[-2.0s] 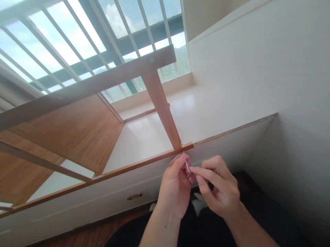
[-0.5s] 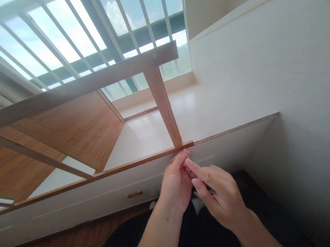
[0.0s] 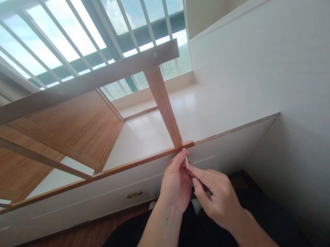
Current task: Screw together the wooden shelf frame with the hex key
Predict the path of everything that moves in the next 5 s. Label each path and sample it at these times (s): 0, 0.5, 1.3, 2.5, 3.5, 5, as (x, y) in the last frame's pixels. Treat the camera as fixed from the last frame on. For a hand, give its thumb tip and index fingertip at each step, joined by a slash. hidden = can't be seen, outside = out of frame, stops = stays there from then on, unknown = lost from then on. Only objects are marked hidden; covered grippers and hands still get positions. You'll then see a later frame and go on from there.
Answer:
right hand: (195, 180)/(183, 167) (199, 176)/(189, 159) (193, 180)/(181, 166) (192, 173)/(186, 170) (191, 169)/(188, 167) (192, 166)/(197, 160)

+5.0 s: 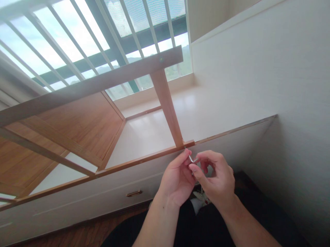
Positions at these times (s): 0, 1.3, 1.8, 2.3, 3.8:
right hand: (192, 165)/(197, 159) (190, 164)/(193, 161) (193, 157)/(190, 169) (198, 154)/(187, 166) (203, 157)/(191, 175)

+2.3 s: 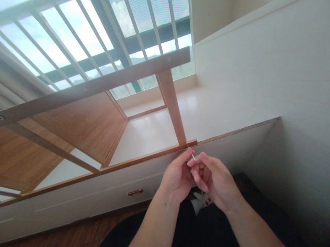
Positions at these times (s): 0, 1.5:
right hand: (201, 152)/(189, 165) (206, 156)/(193, 174)

